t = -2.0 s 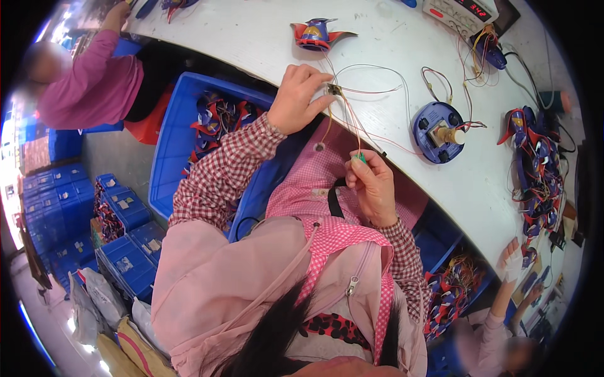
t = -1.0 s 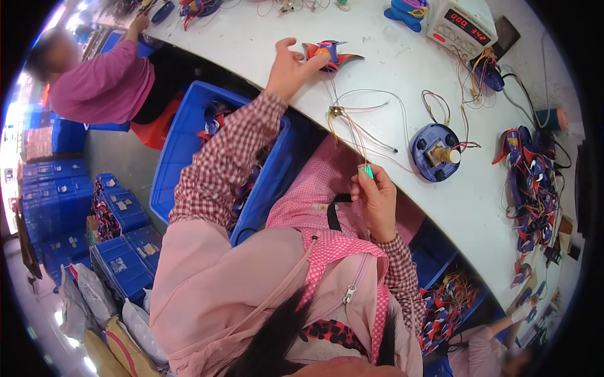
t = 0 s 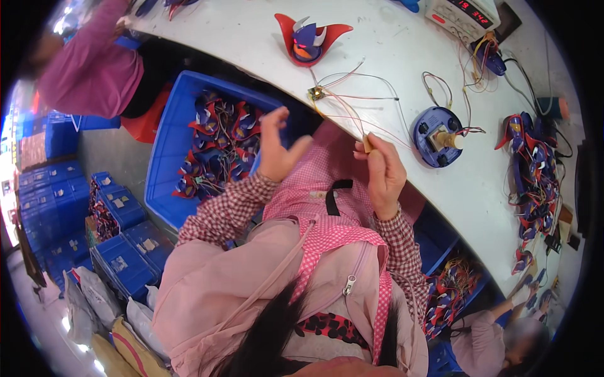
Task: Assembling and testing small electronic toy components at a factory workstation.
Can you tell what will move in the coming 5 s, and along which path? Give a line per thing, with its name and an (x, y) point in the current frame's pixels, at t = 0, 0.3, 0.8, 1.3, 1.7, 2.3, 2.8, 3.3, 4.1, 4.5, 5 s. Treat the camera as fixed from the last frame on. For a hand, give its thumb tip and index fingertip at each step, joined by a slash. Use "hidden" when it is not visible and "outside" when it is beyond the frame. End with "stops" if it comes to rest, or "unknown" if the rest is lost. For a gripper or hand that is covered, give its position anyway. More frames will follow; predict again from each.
round blue toy base: (438, 138) (438, 138) (438, 138) (438, 138) (438, 138) (438, 138) (438, 138) (438, 138) (440, 135) (440, 151) (440, 151)
wired test plug with white knob: (445, 139) (445, 139) (445, 139) (445, 139) (445, 139) (445, 139) (445, 139) (445, 139) (482, 159) (477, 170) (478, 181)
small green and tan circuit board: (367, 145) (374, 138) (374, 136) (364, 141) (352, 140) (347, 142) (349, 141) (360, 145) stops
left hand: (308, 135)/(284, 106) (329, 141)/(319, 118) (316, 160)/(320, 157) (328, 159)/(336, 155) (339, 147)/(344, 151) (344, 144)/(344, 151) (346, 144)/(346, 152) (351, 172)/(350, 147) (431, 159)/(439, 100) (336, 87)/(301, 50) (316, 50)/(285, 31)
right hand: (369, 150)/(372, 134) (378, 140)/(380, 127) (377, 141)/(378, 131) (371, 146)/(369, 136) (357, 150)/(358, 142) (353, 155)/(358, 149) (356, 156)/(359, 150) (404, 175)/(418, 166) (483, 151)/(484, 152) (490, 169)/(497, 167) (300, 99)/(298, 92)

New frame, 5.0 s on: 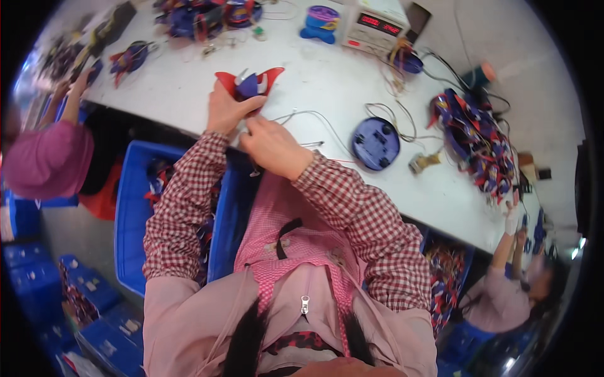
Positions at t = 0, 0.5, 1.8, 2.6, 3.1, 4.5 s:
purple toy head with red collar and wires: (248, 87) (288, 82) (154, 220) (209, 229) hidden hidden
round blue toy base: (376, 143) (376, 143) (165, 214) hidden hidden hidden
small green and tan circuit board: (255, 172) (289, 188) (169, 254) hidden hidden hidden
purple toy head with red collar and wires: (442, 108) (442, 108) (442, 108) (442, 108) (442, 108) (450, 123)
left hand: (263, 98)/(234, 84) (286, 89)/(287, 71) (160, 228)/(152, 207) (220, 246)/(209, 235) (240, 195)/(236, 186) (432, 121)/(449, 117)
right hand: (257, 144)/(253, 138) (334, 119)/(334, 115) (294, 193)/(287, 183) (292, 222)/(291, 213) (446, 211)/(443, 205) (493, 95)/(494, 98)

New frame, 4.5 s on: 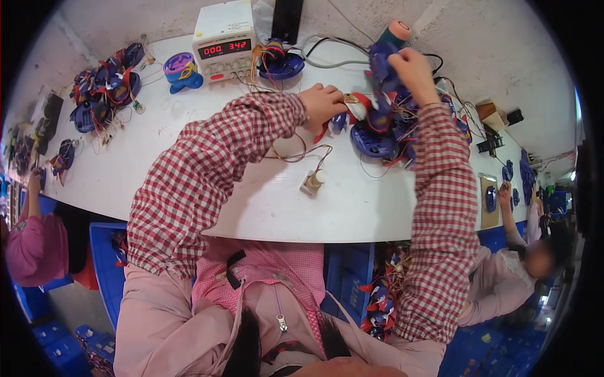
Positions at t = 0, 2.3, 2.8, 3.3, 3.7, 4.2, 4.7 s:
wired test plug with white knob: (313, 182) (313, 182) (313, 182) (313, 182) (313, 182) (320, 166) (268, 216)
purple toy head with red collar and wires: hidden (264, 14) (157, 107) (123, 158) stops
round blue toy base: (382, 68) hidden (253, 241) (259, 220) (256, 224) (259, 222) (248, 222)
purple toy head with red collar and wires: (343, 113) (366, 121) stops
left hand: (324, 120)/(343, 106) (275, 15)/(278, 22) (157, 139)/(159, 125) (193, 204)/(194, 186) (248, 202)/(243, 191) (258, 188)/(251, 182) (253, 185)/(251, 182)

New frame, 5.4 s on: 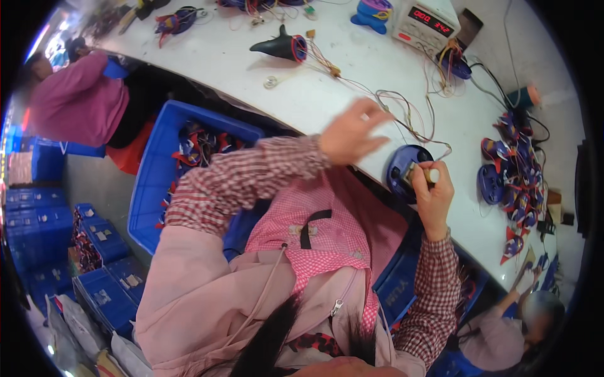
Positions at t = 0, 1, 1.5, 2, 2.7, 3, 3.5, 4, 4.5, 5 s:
purple toy head with red collar and wires: (284, 48) (286, 55) (285, 54) (301, 48) (341, 65) (337, 63) stops
small green and tan circuit board: (311, 34) (310, 40) (309, 39) (353, 42) (350, 84) (347, 107) (345, 127) hidden hidden hidden
left hand: (383, 136)/(385, 115) (266, 66)/(281, 46) (267, 64)/(279, 48) (284, 40)/(293, 34) (358, 56)/(355, 48) (327, 57)/(324, 41) (257, 96)/(254, 76) (278, 101)/(280, 100) (296, 103)/(296, 98) (315, 104)/(317, 102)
right hand: (415, 168)/(424, 166) (315, 38)/(322, 36) (309, 44)/(319, 41) (344, 49)/(345, 51) (348, 101)/(350, 84) (352, 108)/(349, 89) (349, 121)/(348, 110) (350, 124)/(342, 122) (329, 118)/(332, 106) (321, 122)/(324, 108)

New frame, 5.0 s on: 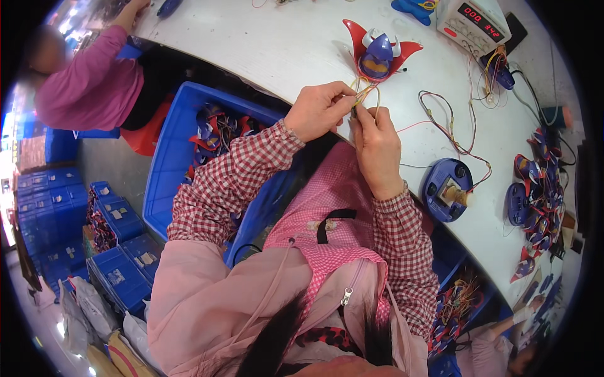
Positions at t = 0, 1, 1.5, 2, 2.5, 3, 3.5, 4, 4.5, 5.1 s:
small green and tan circuit board: hidden hidden (394, 146) (372, 155) (365, 155) (358, 160) (356, 164) (359, 164) (359, 165) (421, 138)
left hand: (351, 100)/(353, 97) (329, 94)/(336, 94) (345, 123)/(355, 117) (352, 146)/(363, 131) (351, 154)/(358, 153) (358, 151)/(353, 157) (359, 156)/(352, 163) (360, 156)/(356, 165) (357, 160)/(354, 162) (430, 213)/(449, 157)
right hand: (357, 121)/(361, 106) (385, 127)/(383, 113) (391, 148)/(379, 125) (374, 159)/(379, 143) (365, 165)/(375, 147) (366, 173)/(378, 163) (360, 175)/(367, 171) (362, 175)/(367, 172) (362, 179)/(371, 175) (445, 188)/(457, 181)

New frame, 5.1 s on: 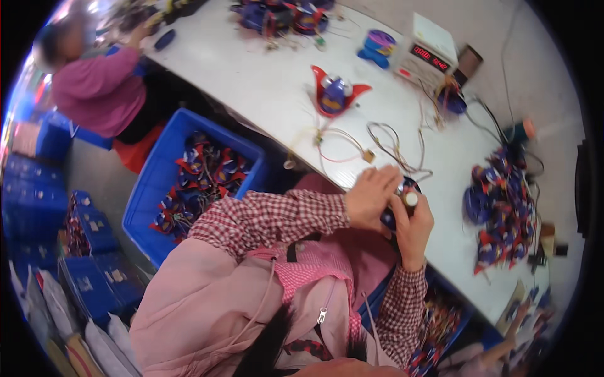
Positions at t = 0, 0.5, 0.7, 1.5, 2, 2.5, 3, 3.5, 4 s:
wired test plug with white knob: (407, 200) (459, 198) stops
purple toy head with red collar and wires: (333, 95) (333, 95) (333, 95) (345, 90) (408, 193) (302, 105) (188, 42) (219, 34) (219, 34)
round blue toy base: (397, 205) (401, 198) (404, 197) (404, 197) (403, 212) (311, 124) (194, 49) (219, 40) (219, 40)
left hand: (388, 229)/(400, 175) (393, 228)/(401, 173) (365, 184)/(357, 144) (348, 102)/(343, 88) (393, 207)/(404, 172) (310, 119)/(312, 94) (188, 40)/(181, 44) (237, 50)/(234, 38) (466, 163)/(483, 135)
right hand: (397, 199)/(408, 193) (462, 191)/(461, 192) (460, 196)/(460, 195) (341, 131)/(349, 130) (419, 201)/(429, 191) (359, 133)/(372, 117) (310, 149)/(329, 132) (299, 161)/(311, 148) (475, 221)/(478, 222)

